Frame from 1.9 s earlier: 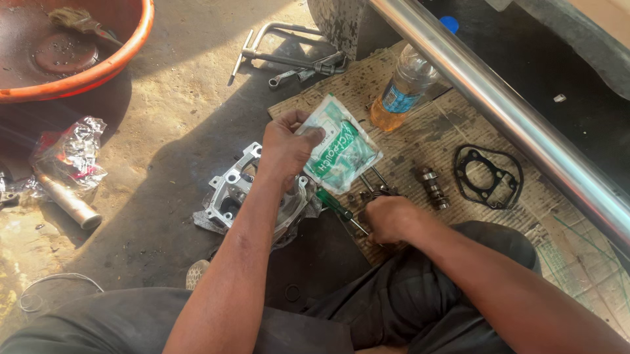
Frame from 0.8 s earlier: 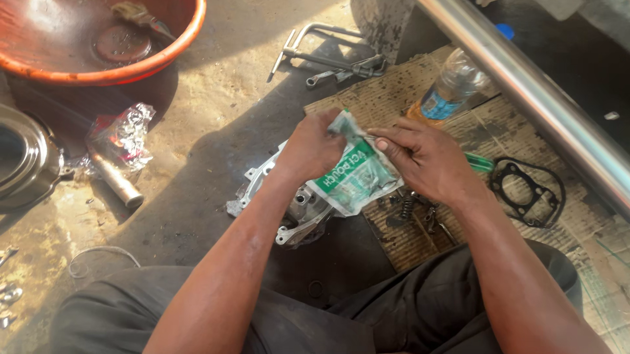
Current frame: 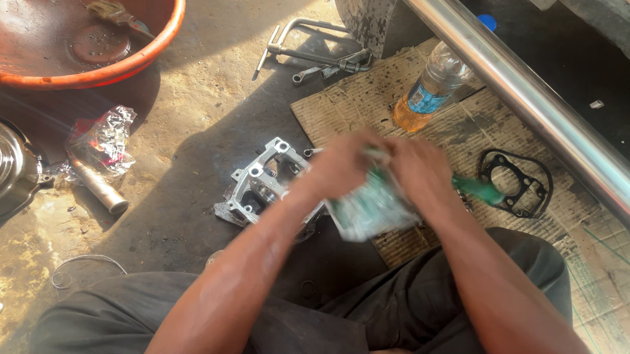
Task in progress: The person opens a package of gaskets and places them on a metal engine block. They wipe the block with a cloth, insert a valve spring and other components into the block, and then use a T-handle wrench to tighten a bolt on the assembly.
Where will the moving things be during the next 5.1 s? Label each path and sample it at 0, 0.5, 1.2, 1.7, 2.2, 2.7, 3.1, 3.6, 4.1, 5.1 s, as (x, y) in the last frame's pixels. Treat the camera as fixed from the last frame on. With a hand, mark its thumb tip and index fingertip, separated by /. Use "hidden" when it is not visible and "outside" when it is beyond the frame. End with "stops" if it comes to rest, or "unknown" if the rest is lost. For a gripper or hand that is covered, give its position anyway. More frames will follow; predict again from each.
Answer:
green and white VCI pouch: (370, 205) (376, 178) (378, 168) (374, 175) (381, 170) (417, 133) (372, 127) (361, 130) (374, 98) (334, 112)
green-handled screwdriver: (458, 183) (478, 185) (466, 182) stops
left hand: (376, 166)/(403, 151) (379, 144)/(379, 134) (369, 112)/(380, 125) (369, 123)/(375, 119) (382, 128)/(382, 127) (310, 62)/(314, 53) (274, 111)/(258, 84) (358, 133)/(348, 137) (351, 108)/(310, 88) (365, 131)/(367, 132)
right hand: (379, 146)/(389, 152) (440, 129)/(436, 134) (386, 130)/(368, 125) (375, 138)/(367, 144) (378, 118)/(369, 123) (441, 98)/(427, 101) (402, 112)/(397, 103) (381, 126)/(374, 120) (383, 129)/(391, 131) (370, 127)/(362, 127)

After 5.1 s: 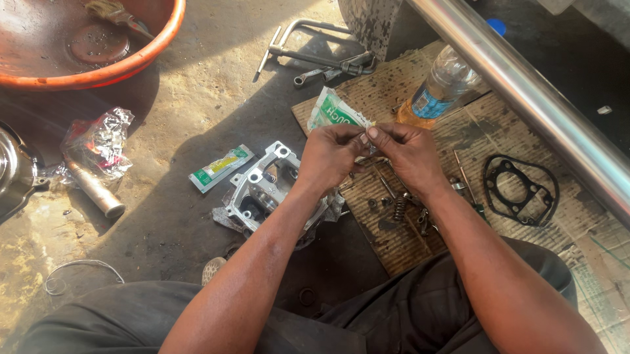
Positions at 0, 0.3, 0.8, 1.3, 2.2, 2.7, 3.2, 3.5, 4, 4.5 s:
green and white VCI pouch: (337, 115) (353, 116) (361, 135) (351, 130) (366, 115) (376, 108) (406, 123) (371, 98) (319, 86) (292, 83)
left hand: (368, 136)/(369, 136) (368, 144)/(361, 149) (363, 161)/(350, 163) (366, 155)/(353, 156) (348, 101)/(338, 126) (341, 114)/(352, 114) (383, 126)/(384, 114) (335, 98)/(342, 99) (279, 95)/(300, 94) (256, 95)/(273, 89)
right hand: (373, 132)/(365, 131) (367, 144)/(366, 137) (377, 155)/(390, 160) (377, 160)/(378, 151) (378, 152)/(376, 153) (427, 117)/(399, 117) (404, 142)/(380, 131) (398, 133)/(369, 130) (434, 122)/(419, 125) (362, 121)/(365, 120)

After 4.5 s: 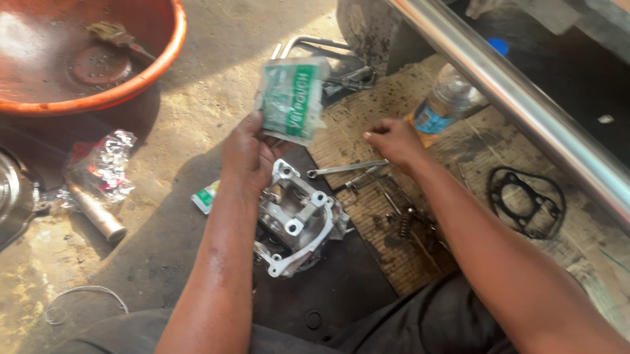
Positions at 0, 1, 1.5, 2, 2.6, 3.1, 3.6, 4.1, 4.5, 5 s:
green and white VCI pouch: (292, 99) (283, 101) (265, 95) (271, 111) (334, 115) (286, 101) (279, 105) (268, 110) (267, 106) (249, 102)
left hand: (257, 113)/(274, 106) (251, 110)/(251, 105) (253, 110)/(246, 103) (253, 118)/(243, 105) (304, 123)/(308, 113) (271, 116)/(263, 94) (263, 122)/(270, 111) (254, 126)/(257, 106) (245, 104)/(253, 101) (235, 118)/(224, 99)
right hand: (363, 134)/(366, 133) (358, 144)/(341, 128) (372, 144)/(366, 134) (364, 156)/(370, 150) (329, 126)/(330, 132) (377, 120)/(377, 120) (364, 147)/(367, 151) (373, 145)/(376, 142) (357, 152)/(364, 142) (406, 153)/(398, 157)

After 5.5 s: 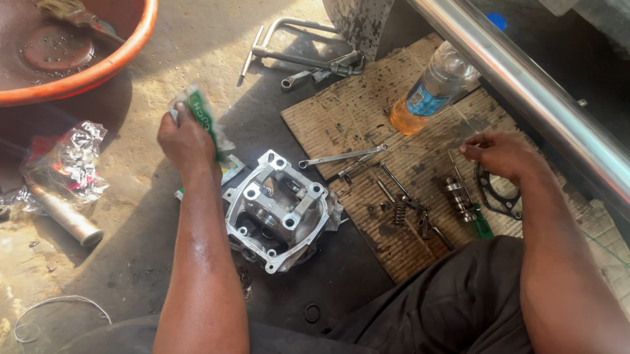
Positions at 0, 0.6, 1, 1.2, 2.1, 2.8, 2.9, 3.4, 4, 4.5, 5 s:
green and white VCI pouch: (202, 118) (182, 126) (200, 120) (186, 127) stops
aluminium engine cylinder head: (276, 210) (276, 210) (276, 210) (276, 210) (276, 210) (274, 209) (275, 210) (200, 179) (244, 194) (306, 194) (279, 173)
grey cloth rag: (333, 212) (333, 212) (333, 212) (333, 212) (333, 212) (333, 212) (331, 218) (285, 224) (433, 330) (414, 336) (413, 341)
left hand: (180, 103)/(198, 105) (158, 132)/(163, 123) (204, 126)/(205, 112) (225, 154)/(227, 141) (206, 164)/(202, 157) (317, 233)/(282, 148) (316, 229)/(284, 147) (213, 176)/(122, 85) (276, 200)/(224, 104) (318, 210)/(298, 113) (290, 189)/(259, 88)
right hand: (460, 146)/(467, 143) (442, 152)/(450, 156) (417, 141)/(417, 140) (368, 136)/(369, 133) (357, 119)/(360, 110) (347, 209)/(346, 188) (346, 204)/(341, 182) (292, 252)/(284, 228) (398, 299)/(406, 292) (375, 312)/(373, 327) (410, 335)/(369, 338)

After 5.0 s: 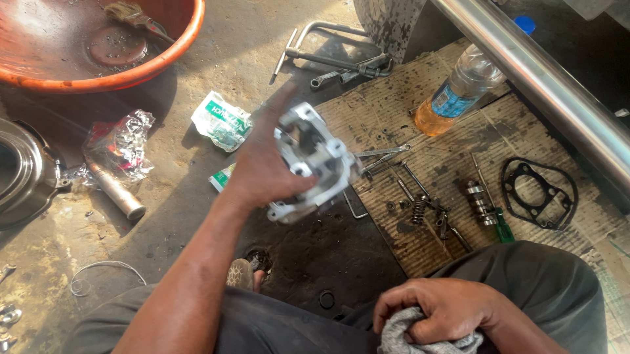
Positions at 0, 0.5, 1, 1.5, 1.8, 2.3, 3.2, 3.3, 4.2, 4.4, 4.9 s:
aluminium engine cylinder head: (303, 162) (328, 195) (314, 196) stops
grey cloth rag: (423, 334) (408, 331) (324, 304) (406, 268) (339, 212) (410, 180) (367, 178) (342, 176) (339, 295) stops
left hand: (312, 182)/(289, 85) (333, 224)/(335, 140) (387, 323)/(405, 249) (192, 247)/(174, 236) (273, 185)/(291, 201) (416, 244)/(389, 172) (372, 210)/(371, 184) (351, 198)/(348, 172) (324, 187)/(323, 179) (297, 165)/(293, 159) (322, 214)/(312, 155)
right hand: (421, 333)/(381, 332) (404, 329)/(378, 322) (369, 286)/(353, 264) (405, 275)/(398, 248) (360, 253)/(364, 178) (471, 152)/(418, 147) (332, 212)/(346, 168) (321, 223)/(327, 177) (391, 139)/(386, 133) (381, 138)/(383, 134) (446, 247)/(424, 263)

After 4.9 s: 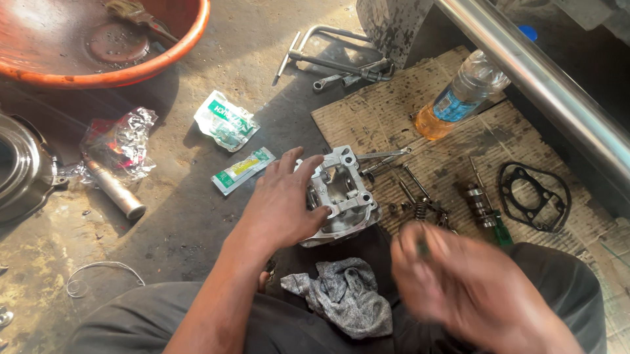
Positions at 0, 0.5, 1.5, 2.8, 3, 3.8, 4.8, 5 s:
left hand: (325, 216)/(315, 156) (353, 222)/(354, 196) (336, 176)/(315, 162) (332, 183)/(304, 161) (333, 182)/(312, 164) stops
right hand: (453, 247)/(431, 262) (381, 252)/(374, 251) (343, 218)/(348, 213) (343, 200)/(364, 185) (348, 205)/(359, 186) (341, 204)/(362, 195) (335, 204)/(365, 182) (339, 206)/(361, 188)

